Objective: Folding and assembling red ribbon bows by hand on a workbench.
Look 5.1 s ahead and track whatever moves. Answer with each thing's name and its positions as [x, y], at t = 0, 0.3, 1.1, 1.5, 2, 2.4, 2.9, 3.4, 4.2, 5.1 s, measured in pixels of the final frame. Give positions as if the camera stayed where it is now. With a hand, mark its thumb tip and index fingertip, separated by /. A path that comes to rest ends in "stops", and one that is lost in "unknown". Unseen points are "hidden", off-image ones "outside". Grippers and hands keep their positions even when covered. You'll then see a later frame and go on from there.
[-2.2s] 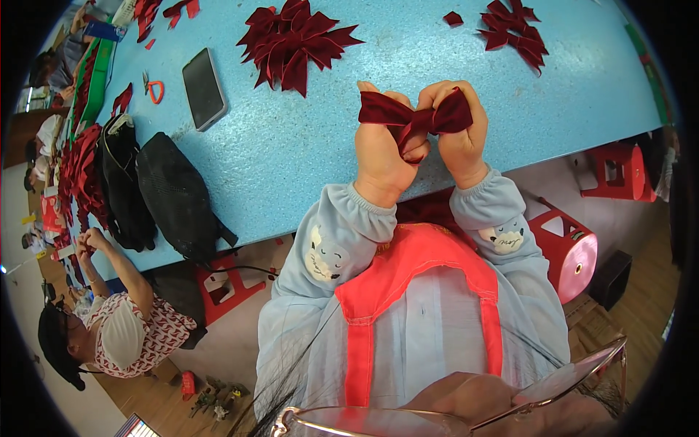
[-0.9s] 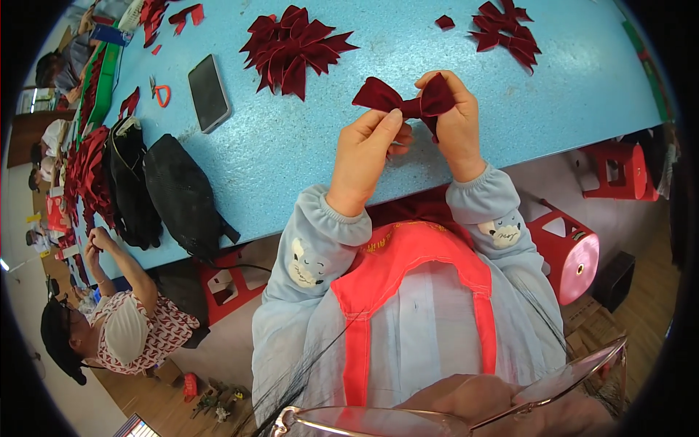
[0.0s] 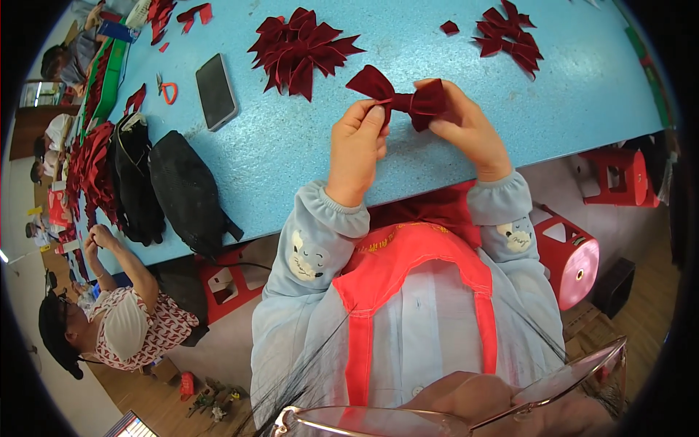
dark red velvet ribbon bow: [401, 103] [422, 113] [420, 115] [413, 120] [424, 119] [425, 119] [434, 119] [435, 124] [411, 118] [431, 110]
left hand: [383, 113]/[395, 112] [411, 116]/[409, 119] [409, 119]/[410, 116] [407, 115]/[410, 121] [423, 120]/[422, 123] [413, 115]/[416, 115] [362, 102]/[373, 103] [417, 131]/[417, 119] [357, 145]/[358, 134] [429, 121]/[428, 111]
right hand: [438, 102]/[423, 89] [428, 106]/[416, 103] [435, 112]/[431, 94] [424, 134]/[425, 122] [432, 116]/[435, 110] [434, 111]/[427, 105] [441, 109]/[434, 107] [435, 103]/[425, 102] [472, 117]/[470, 100] [449, 107]/[446, 107]

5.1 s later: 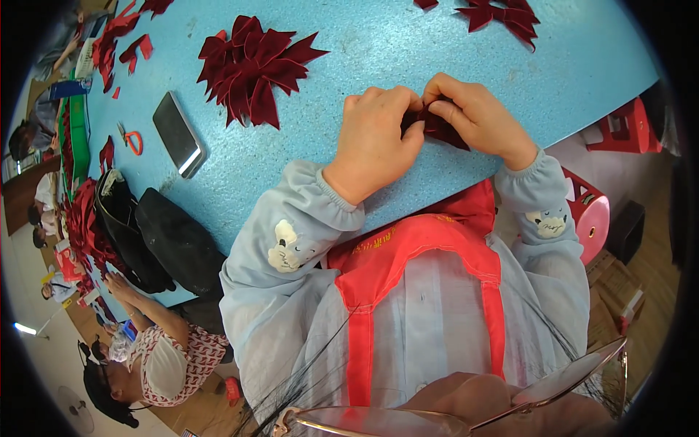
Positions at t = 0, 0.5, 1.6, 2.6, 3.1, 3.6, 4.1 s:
dark red velvet ribbon bow: [421, 116] [421, 113] [427, 124] [421, 84] [426, 78] [420, 70] [408, 58]
left hand: [419, 128]/[417, 117] [414, 128]/[413, 121] [411, 134]/[418, 128] [397, 89]/[384, 80] [404, 83]/[409, 87] [400, 73]/[410, 77] [434, 74]/[413, 51]
right hand: [441, 107]/[438, 106] [435, 95]/[431, 90] [442, 131]/[456, 118] [433, 73]/[431, 76] [449, 50]/[438, 53] [447, 46]/[425, 51] [446, 42]/[411, 45]

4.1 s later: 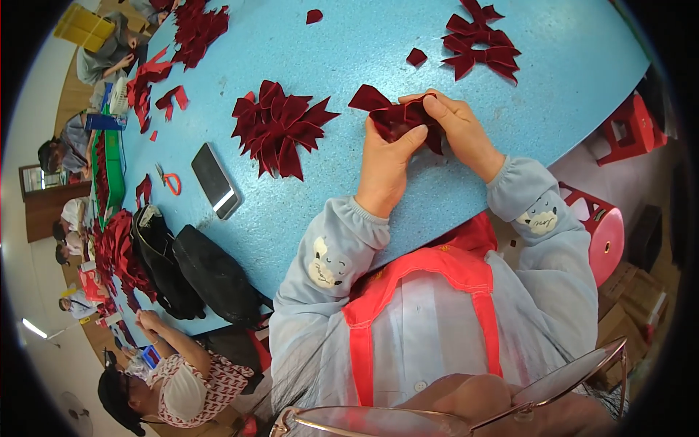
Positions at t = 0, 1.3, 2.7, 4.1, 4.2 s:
dark red velvet ribbon bow: [402, 116] [414, 116] [410, 127] [431, 125] [432, 125]
left hand: [425, 126]/[407, 108] [394, 122]/[404, 118] [405, 124]/[400, 112] [431, 135]/[420, 123] [430, 135]/[419, 123]
right hand: [431, 97]/[405, 103] [431, 97]/[423, 101] [432, 114]/[421, 86] [437, 98]/[430, 100] [437, 97]/[429, 99]

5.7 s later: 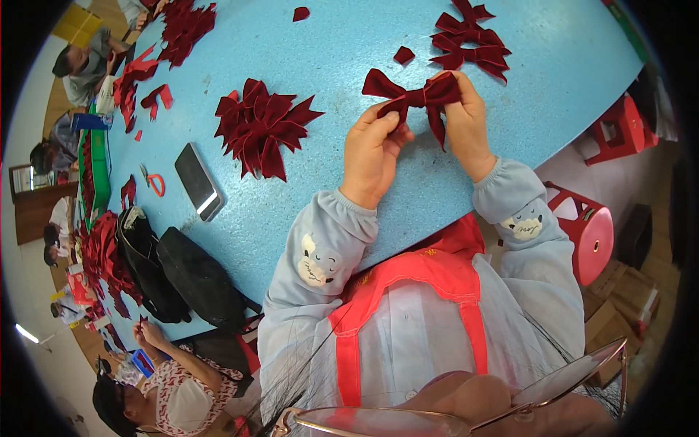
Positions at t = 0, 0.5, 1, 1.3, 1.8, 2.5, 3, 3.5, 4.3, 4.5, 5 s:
dark red velvet ribbon bow: [416, 98] [417, 106] [389, 112] [416, 121] [423, 124] [415, 124] [393, 112] [393, 121] [406, 113] [408, 112] [418, 104]
left hand: [395, 116]/[401, 105] [394, 116]/[403, 104] [372, 104]/[372, 104] [412, 123]/[408, 122] [412, 120]/[420, 129] [420, 132]/[421, 125] [397, 114]/[393, 102] [414, 134]/[410, 114] [407, 123]/[407, 115] [407, 122]/[407, 114] [399, 117]/[403, 112]
right hand: [444, 87]/[435, 81] [436, 95]/[426, 84] [423, 104]/[409, 90] [424, 96]/[414, 90] [426, 95]/[420, 96] [421, 99]/[410, 95] [419, 106]/[408, 84] [420, 98]/[410, 93] [416, 104]/[406, 97] [410, 104]/[403, 97] [424, 90]/[415, 93]

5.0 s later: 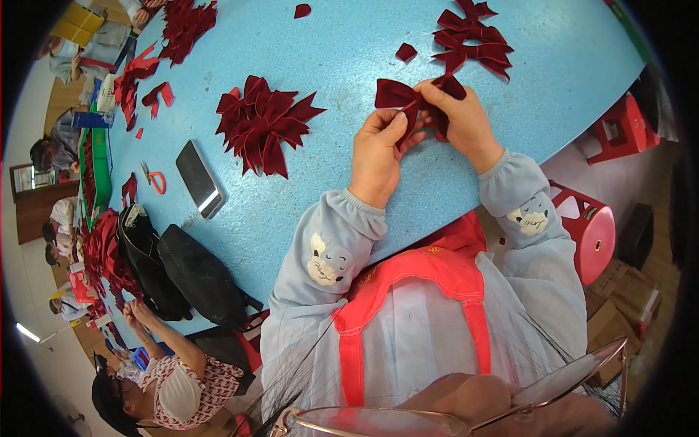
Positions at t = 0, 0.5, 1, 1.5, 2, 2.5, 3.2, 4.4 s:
dark red velvet ribbon bow: [421, 101] [419, 95] [414, 105] [401, 119] [417, 113] [420, 114] [409, 116] [412, 103]
left hand: [401, 113]/[406, 108] [380, 111]/[377, 102] [383, 106]/[384, 96] [389, 114]/[393, 105] [404, 117]/[403, 106] [393, 112]/[389, 82] [392, 122]/[398, 110] [385, 105]/[396, 106]
right hand: [427, 87]/[417, 90] [438, 74]/[415, 85] [430, 82]/[408, 95] [413, 101]/[399, 111] [435, 83]/[408, 89] [435, 78]/[412, 100] [422, 94]/[408, 107] [438, 76]/[413, 94]

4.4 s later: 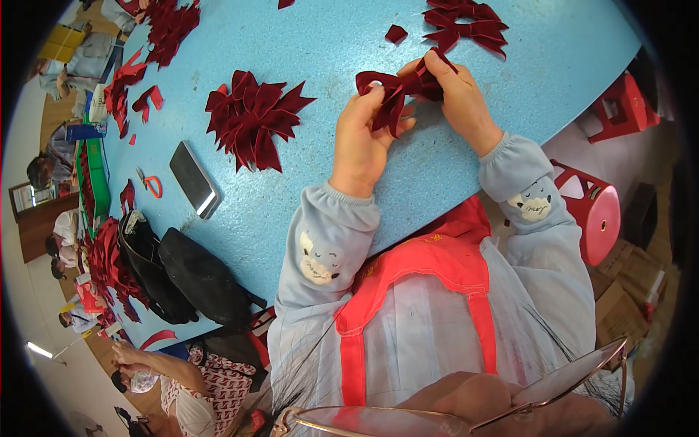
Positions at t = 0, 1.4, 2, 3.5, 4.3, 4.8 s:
dark red velvet ribbon bow: [405, 85] [383, 88] [391, 89] [373, 84] [373, 94] [388, 79]
left hand: [377, 89]/[389, 90] [400, 97]/[392, 89] [392, 96]/[393, 94] [376, 85]/[381, 79] [360, 80]/[371, 80] [370, 80]/[385, 79]
right hand: [431, 55]/[406, 76] [407, 90]/[398, 87] [408, 89]/[397, 80] [406, 89]/[395, 88] [400, 104]/[409, 117] [401, 92]/[404, 103]

